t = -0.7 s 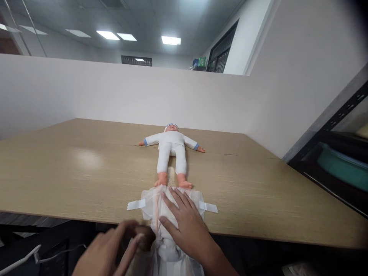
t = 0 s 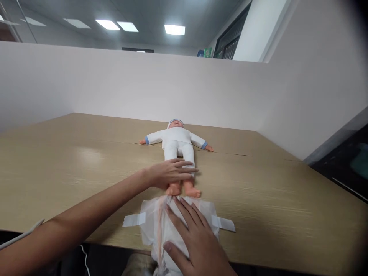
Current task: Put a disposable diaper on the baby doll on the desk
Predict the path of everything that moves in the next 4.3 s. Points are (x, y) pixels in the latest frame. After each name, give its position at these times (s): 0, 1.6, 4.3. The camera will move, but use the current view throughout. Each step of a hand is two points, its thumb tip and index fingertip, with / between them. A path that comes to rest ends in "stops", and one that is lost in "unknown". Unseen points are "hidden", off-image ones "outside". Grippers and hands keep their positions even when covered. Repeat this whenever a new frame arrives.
baby doll in white outfit: (177, 143) (169, 132) (175, 140)
white disposable diaper with orange print: (177, 234) (172, 172) (175, 148)
left hand: (175, 181)/(193, 182) (186, 138)/(190, 129) (172, 130)/(170, 138)
right hand: (166, 245)/(165, 206) (179, 150)/(178, 147) (184, 138)/(183, 141)

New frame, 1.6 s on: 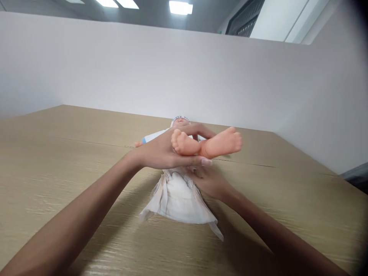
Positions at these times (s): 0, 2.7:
white disposable diaper with orange print: (180, 199) (182, 157)
left hand: (211, 164)/(215, 145) (179, 135)/(176, 144)
right hand: (190, 166)/(188, 161) (194, 144)/(192, 147)

